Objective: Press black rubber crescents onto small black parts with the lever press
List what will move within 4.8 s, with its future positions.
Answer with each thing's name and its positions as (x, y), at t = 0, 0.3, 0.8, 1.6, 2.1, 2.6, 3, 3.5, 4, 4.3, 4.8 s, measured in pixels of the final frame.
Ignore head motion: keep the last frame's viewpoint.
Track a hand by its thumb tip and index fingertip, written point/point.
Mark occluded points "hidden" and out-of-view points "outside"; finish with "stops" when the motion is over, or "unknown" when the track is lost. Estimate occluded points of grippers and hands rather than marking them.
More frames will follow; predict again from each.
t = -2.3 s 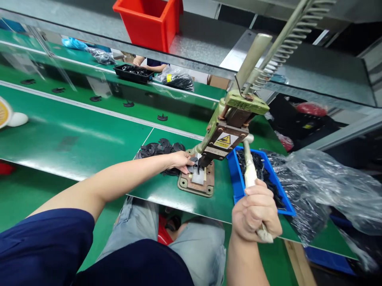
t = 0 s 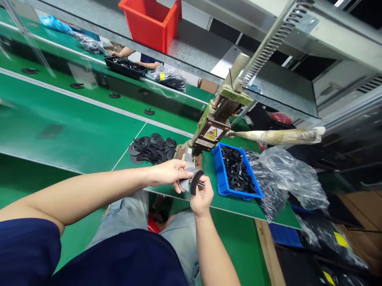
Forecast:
small black part with rubber crescents: (196, 181) (193, 181) (196, 182) (175, 153) (179, 122) stops
small black plastic part: hidden hidden hidden hidden hidden hidden (244, 176) (249, 176) (195, 196) (194, 197) (184, 178)
left hand: (199, 176)/(189, 176) (195, 174)/(188, 171) (196, 177)/(185, 180) (179, 151)/(176, 154) (168, 122)/(167, 117) (142, 156)/(139, 142) (149, 161)/(144, 144) (156, 162)/(153, 150) (191, 199)/(196, 192) (190, 201)/(194, 194) (186, 183)/(187, 178)
right hand: (193, 182)/(193, 180) (194, 185)/(192, 181) (194, 188)/(192, 184) (205, 185)/(207, 176) (208, 184)/(207, 180) (239, 178)/(238, 175) (244, 177)/(247, 176) (250, 178)/(249, 174) (198, 202)/(204, 193) (197, 202)/(203, 193) (205, 191)/(210, 177)

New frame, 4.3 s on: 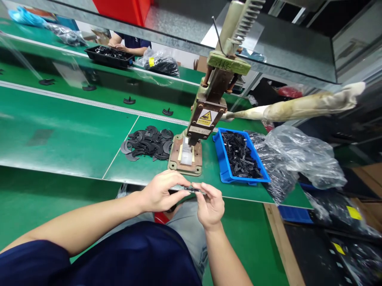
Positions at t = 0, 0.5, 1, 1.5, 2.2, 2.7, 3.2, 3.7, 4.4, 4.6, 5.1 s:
press lever with cloth-wrapped handle: (295, 108) (295, 108) (289, 105) (231, 147) stops
small black plastic part: (192, 189) (180, 171) (187, 147) stops
black rubber crescent: hidden hidden hidden hidden (169, 132) (171, 129) (183, 140) (184, 147) stops
left hand: (187, 195)/(191, 187) (182, 176)/(184, 170) (183, 148)/(185, 150) (184, 149)/(187, 150) (164, 137)/(172, 135) (168, 130)/(172, 128) (187, 144)/(180, 143) (190, 150)/(186, 146) (181, 150)/(184, 149) (157, 133)/(160, 131) (173, 140)/(170, 130)
right hand: (197, 194)/(202, 184) (204, 182)/(207, 167) (281, 101)/(286, 72) (224, 169)/(225, 175) (227, 169)/(224, 175) (226, 170)/(224, 176) (226, 169)/(224, 176) (227, 170)/(225, 176) (225, 167)/(224, 174) stops

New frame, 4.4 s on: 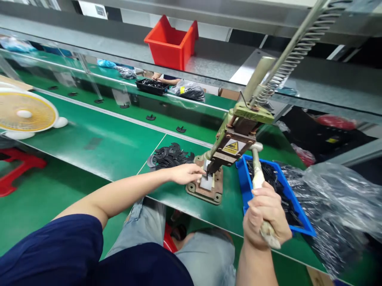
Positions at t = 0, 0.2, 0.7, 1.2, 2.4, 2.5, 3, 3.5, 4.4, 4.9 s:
press lever with cloth-wrapped handle: (259, 183) (258, 182) (258, 182) (260, 183) (259, 182) (258, 181) (327, 154) (330, 158) stops
small black plastic part: (208, 172) (208, 172) (208, 172) (208, 172) (208, 172) (208, 172) (206, 173) (212, 202) (221, 217) (222, 221)
black rubber crescent: (205, 171) (207, 173) (207, 173) (207, 173) (207, 173) (207, 173) (205, 174) (207, 203) (218, 220) (219, 224)
black rubber crescent: hidden hidden hidden (196, 149) (201, 169) (201, 170) (198, 173) (198, 195) (207, 208) (209, 209)
left hand: (201, 175)/(203, 174) (180, 154)/(182, 152) (193, 161)/(190, 152) (192, 153)/(194, 150) (205, 172)/(198, 169) (204, 172)/(199, 170) (204, 171)/(198, 169) (211, 199)/(199, 194) (220, 213)/(207, 206) (221, 218)/(209, 209)
right hand: (252, 206)/(250, 214) (253, 206)/(251, 214) (253, 205)/(251, 215) (253, 207)/(251, 216) (254, 207)/(251, 216) (254, 208)/(251, 217) (295, 175)/(339, 153) (204, 197)/(206, 198) (213, 210)/(214, 209) (216, 213)/(216, 213)

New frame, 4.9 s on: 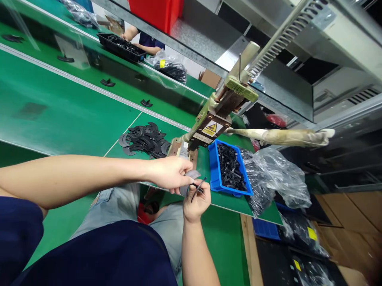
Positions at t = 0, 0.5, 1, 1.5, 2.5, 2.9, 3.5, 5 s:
small black plastic part: (198, 188) (198, 185) (195, 187) (176, 113) (165, 105) stops
black rubber crescent: (197, 190) (194, 186) (189, 178) (176, 113) (165, 105) stops
black rubber crescent: (190, 179) (198, 175) (191, 180) (176, 112) (165, 105) stops
small black plastic part: hidden hidden hidden hidden hidden hidden (191, 184) (173, 168)
left hand: (198, 186)/(188, 181) (196, 174)/(186, 168) (193, 182)/(187, 181) (173, 119)/(172, 117) (135, 145)/(133, 136) (133, 142)/(129, 134) (179, 185)/(186, 174) (173, 168)/(169, 174)
right hand: (193, 183)/(192, 183) (192, 188)/(194, 183) (188, 191)/(188, 184) (201, 178)/(202, 176) (238, 169)/(240, 168) unknown

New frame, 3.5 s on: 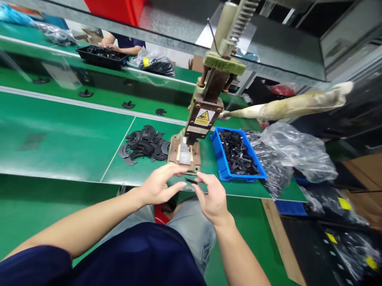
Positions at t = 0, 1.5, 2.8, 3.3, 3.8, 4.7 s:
press lever with cloth-wrapped handle: (288, 107) (288, 107) (269, 130) (230, 145) stops
small black plastic part: (191, 181) (174, 168) (187, 147) stops
left hand: (182, 184)/(187, 172) (173, 168)/(171, 174) (184, 148)/(185, 149) (184, 150)/(184, 150) (147, 128)/(154, 123) (157, 130)/(156, 131)
right hand: (196, 185)/(197, 173) (204, 174)/(204, 163) (257, 132)/(259, 148) (222, 170)/(224, 179) (226, 169)/(224, 177) (227, 169)/(224, 178)

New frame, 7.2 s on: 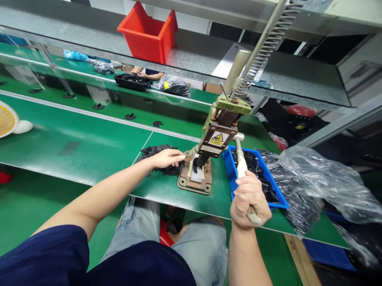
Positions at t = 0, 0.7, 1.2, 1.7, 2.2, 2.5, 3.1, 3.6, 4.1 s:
press lever with cloth-wrapped handle: (242, 169) (242, 170) (241, 170) (242, 169) (241, 169) (296, 130) (293, 139) stops
small black plastic part: (197, 164) (197, 164) (197, 164) (197, 164) (197, 164) (197, 166) (208, 192) (208, 193) (211, 199)
black rubber crescent: (195, 164) (195, 164) (195, 164) (195, 164) (195, 164) (195, 166) (202, 193) (201, 194) (204, 203)
black rubber crescent: (181, 160) (186, 161) (190, 162) (191, 161) (190, 163) (189, 167) (195, 185) (195, 184) (203, 196)
left hand: (184, 160)/(186, 158) (192, 160)/(186, 159) (195, 165)/(191, 163) (196, 164)/(187, 163) (195, 165)/(189, 163) (196, 164)/(188, 163) (205, 190)/(195, 187) (204, 186)/(197, 181) (210, 196)/(191, 195)
right hand: (240, 194)/(237, 202) (241, 194)/(237, 202) (240, 194)/(237, 201) (241, 194)/(237, 202) (245, 194)/(240, 203) (289, 147)/(316, 117) (199, 189)/(201, 189) (205, 198)/(204, 192) (208, 202)/(208, 198)

